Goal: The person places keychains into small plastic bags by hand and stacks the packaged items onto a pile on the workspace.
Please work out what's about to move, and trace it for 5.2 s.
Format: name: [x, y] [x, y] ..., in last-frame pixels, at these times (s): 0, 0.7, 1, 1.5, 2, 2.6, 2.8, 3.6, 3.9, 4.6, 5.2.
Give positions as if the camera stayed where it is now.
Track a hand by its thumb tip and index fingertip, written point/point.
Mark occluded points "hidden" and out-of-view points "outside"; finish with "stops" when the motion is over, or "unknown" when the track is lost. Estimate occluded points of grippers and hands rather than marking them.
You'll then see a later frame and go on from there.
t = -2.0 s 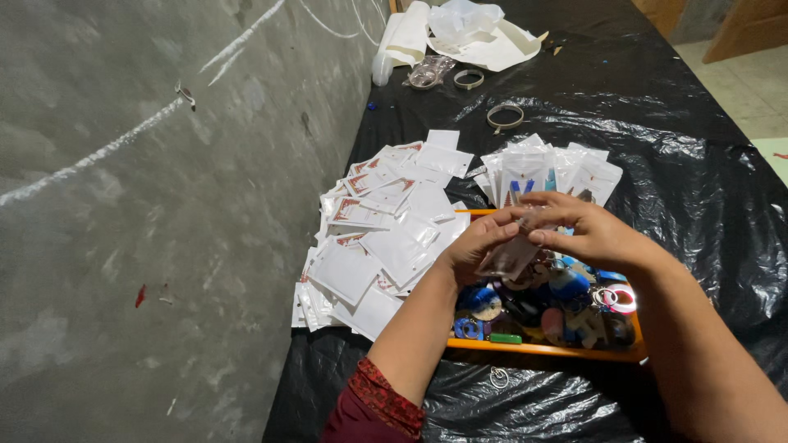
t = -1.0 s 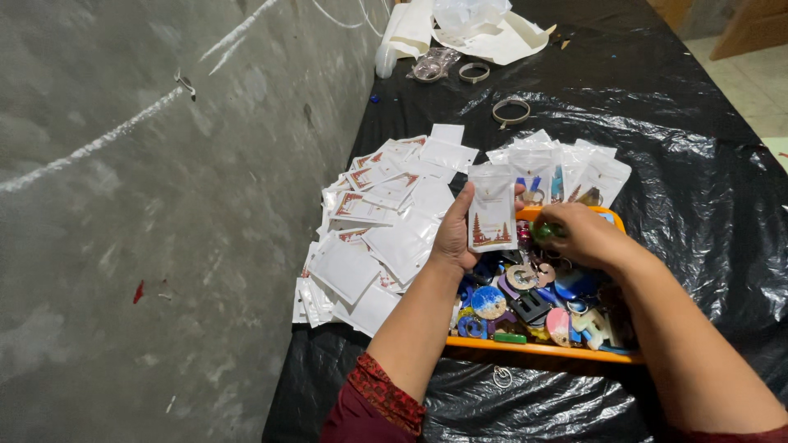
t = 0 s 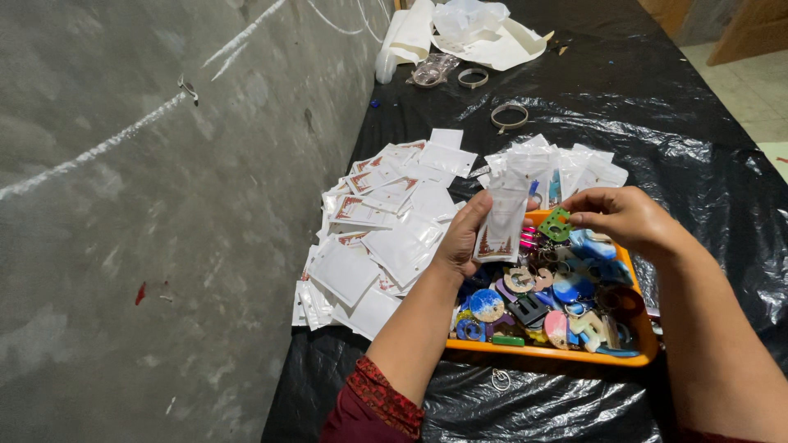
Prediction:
small printed plastic bag: [501, 221] [519, 249] [516, 253] [516, 252] [516, 249] [519, 242] [529, 237] [524, 237] [520, 235] [580, 166] [558, 178]
green letter keychain: [555, 225] [547, 211] [533, 230] [518, 248] [516, 249] [515, 252] [526, 247] [521, 251] [517, 248] [581, 178] [557, 189]
left hand: [492, 197]/[516, 186] [523, 227]/[537, 214] [524, 223]/[544, 215] [520, 220]/[533, 217] [519, 216]/[531, 214] [512, 208]/[527, 209] [509, 203]/[518, 209] [516, 205]/[519, 207] [507, 197]/[511, 202] [477, 199]/[501, 205] [494, 208]/[509, 218]
right hand: [570, 221]/[562, 215] [564, 208]/[558, 198] [556, 220]/[543, 214] [530, 244]/[535, 241] [535, 242]/[538, 237] [534, 227]/[532, 191] [538, 218]/[547, 171] [536, 216]/[537, 187] [535, 217]/[538, 184] [602, 179]/[605, 176] [573, 188]/[592, 173]

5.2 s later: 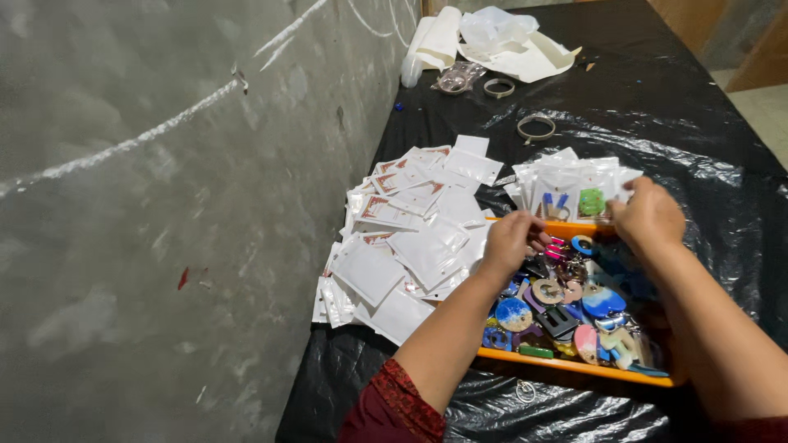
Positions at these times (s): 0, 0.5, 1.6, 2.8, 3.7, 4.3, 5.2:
small printed plastic bag: [428, 251] [428, 251] [530, 191] [540, 240] [551, 247] [533, 228] [536, 233]
magenta letter E keychain: [555, 249] [555, 249] [555, 249] hidden hidden [558, 244] [583, 201]
left hand: [529, 216]/[544, 227] [576, 248]/[569, 252] [549, 256]/[543, 255] [531, 207]/[557, 215] [558, 223]/[578, 218] [521, 195]/[554, 197] [526, 198]/[567, 204]
right hand: [609, 202]/[629, 188] [446, 278]/[428, 240] [547, 193]/[553, 178] [566, 219]/[567, 194] [591, 212]/[578, 226] [570, 249]/[573, 239] [598, 211]/[596, 207]

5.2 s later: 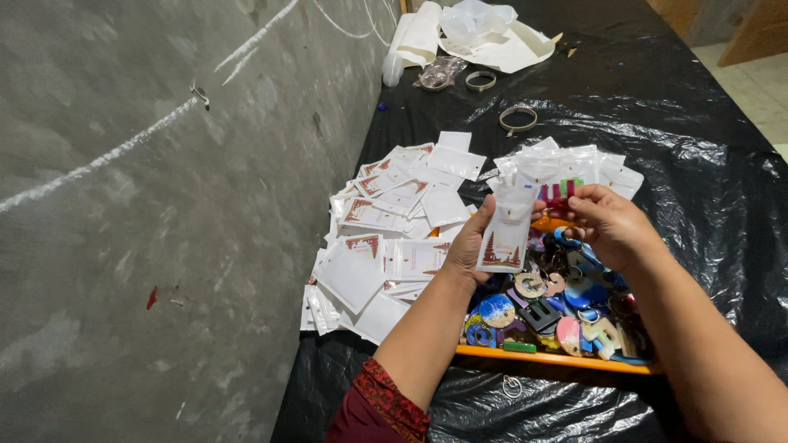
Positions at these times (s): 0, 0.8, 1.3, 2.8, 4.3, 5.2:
small printed plastic bag: [507, 229] [506, 229] [515, 233] [510, 236] [520, 249] [521, 243]
magenta letter E keychain: [557, 193] [556, 196] [562, 201] [567, 227] [575, 242] [572, 230]
left hand: [492, 195]/[536, 199] [486, 193]/[533, 196] [510, 205]/[531, 194] [495, 198]/[540, 205] [516, 217]/[559, 222] [523, 215]/[552, 209]
right hand: [570, 202]/[568, 199] [544, 215]/[549, 209] [577, 191]/[562, 173] [583, 215]/[574, 211] [575, 220]/[565, 214] [573, 215]/[563, 205]

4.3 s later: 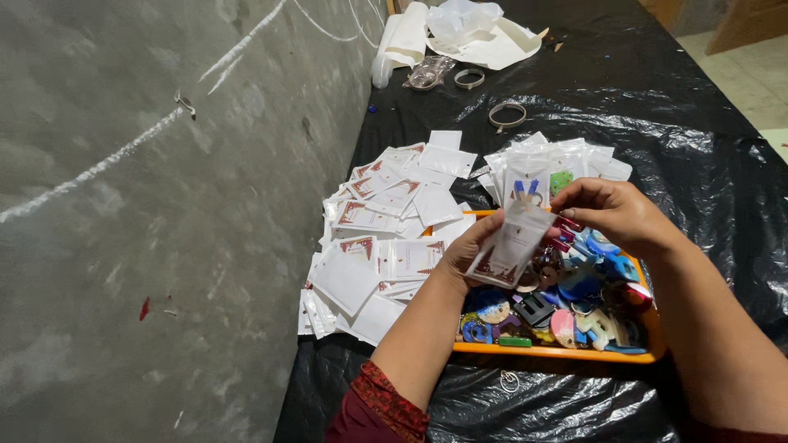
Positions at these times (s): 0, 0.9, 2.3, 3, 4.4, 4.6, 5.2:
small printed plastic bag: [510, 244] [510, 237] [522, 252] [521, 247] [525, 247] [526, 247] [526, 237]
magenta letter E keychain: [564, 234] [560, 222] hidden [534, 237] [526, 257] [527, 257] [530, 246]
left hand: [505, 212]/[547, 215] [511, 210]/[540, 203] [521, 234]/[539, 213] [514, 222]/[534, 207] [533, 239]/[540, 240] [534, 240]/[543, 238] [537, 228]/[529, 225]
right hand: [564, 212]/[554, 207] [562, 207]/[552, 198] [547, 229]/[538, 216] [544, 240]/[527, 210] [540, 226]/[532, 211] [540, 231]/[532, 211] [540, 217]/[541, 210]

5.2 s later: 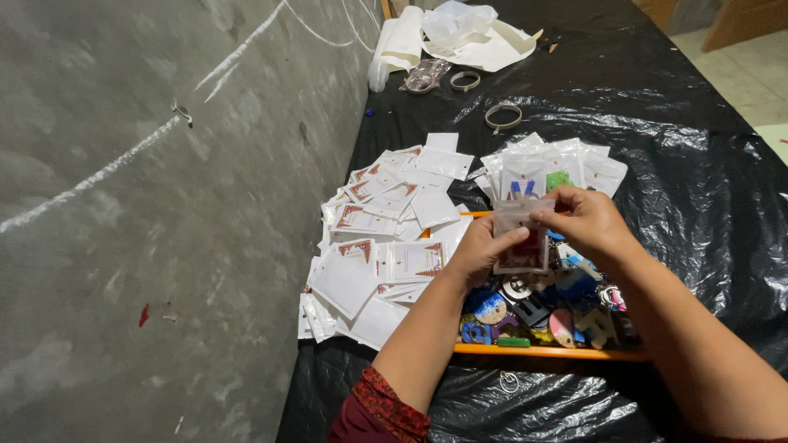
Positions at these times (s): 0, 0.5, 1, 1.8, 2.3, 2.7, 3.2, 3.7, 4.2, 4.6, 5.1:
small printed plastic bag: [521, 237] [519, 242] [504, 227] [573, 169] [559, 183] [543, 179] stops
magenta letter E keychain: [524, 246] [521, 250] [506, 232] [576, 177] [566, 192] [548, 194] stops
small printed plastic bag: [410, 261] [410, 261] [410, 261] [410, 261] [410, 261] [410, 261] [410, 261] [410, 261] [410, 261] [424, 200] [508, 223]
left hand: [532, 228]/[523, 225] [520, 212]/[517, 221] [482, 194]/[489, 210] [485, 208]/[501, 208] [489, 210]/[505, 212] [490, 211]/[506, 214] [493, 213]/[507, 216] [497, 214]/[510, 219] [499, 241]/[505, 224] [517, 242]/[527, 229] [476, 195]/[508, 207]
right hand: [535, 217]/[536, 211] [528, 218]/[530, 216] [503, 243]/[503, 238] [592, 194]/[593, 184] [593, 198]/[595, 200] [626, 189]/[634, 189] [591, 197]/[591, 190] [554, 193]/[549, 185] [437, 256]/[427, 236] [455, 201]/[460, 204] [530, 230]/[520, 225]

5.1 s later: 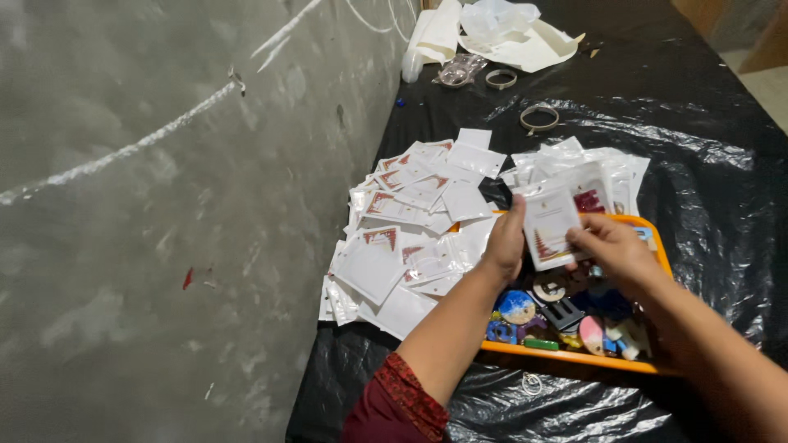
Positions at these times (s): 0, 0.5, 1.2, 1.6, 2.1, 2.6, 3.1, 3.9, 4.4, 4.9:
small printed plastic bag: [552, 226] [552, 220] [562, 232] [567, 243] [572, 252] [548, 223] [549, 221] [549, 230] [544, 223] [545, 222]
blue and cream letter keychain: [643, 237] [643, 237] [643, 237] [643, 237] [643, 237] [643, 237] [643, 237] [602, 219] [593, 210] [600, 208]
left hand: [518, 195]/[548, 210] [520, 187]/[564, 187] [550, 213]/[570, 196] [564, 236]/[579, 214] [572, 244]/[589, 227] [525, 196]/[562, 196] [531, 195]/[555, 192] [533, 198]/[569, 206] [512, 198]/[561, 194] [514, 194]/[562, 195]
right hand: [572, 235]/[561, 230] [567, 236]/[557, 232] [592, 218]/[590, 189] [587, 243]/[583, 229] [585, 255]/[576, 243] [626, 231]/[614, 224] [635, 241]/[642, 220] [620, 221]/[610, 209] [600, 229]/[608, 219] [608, 219]/[609, 207]

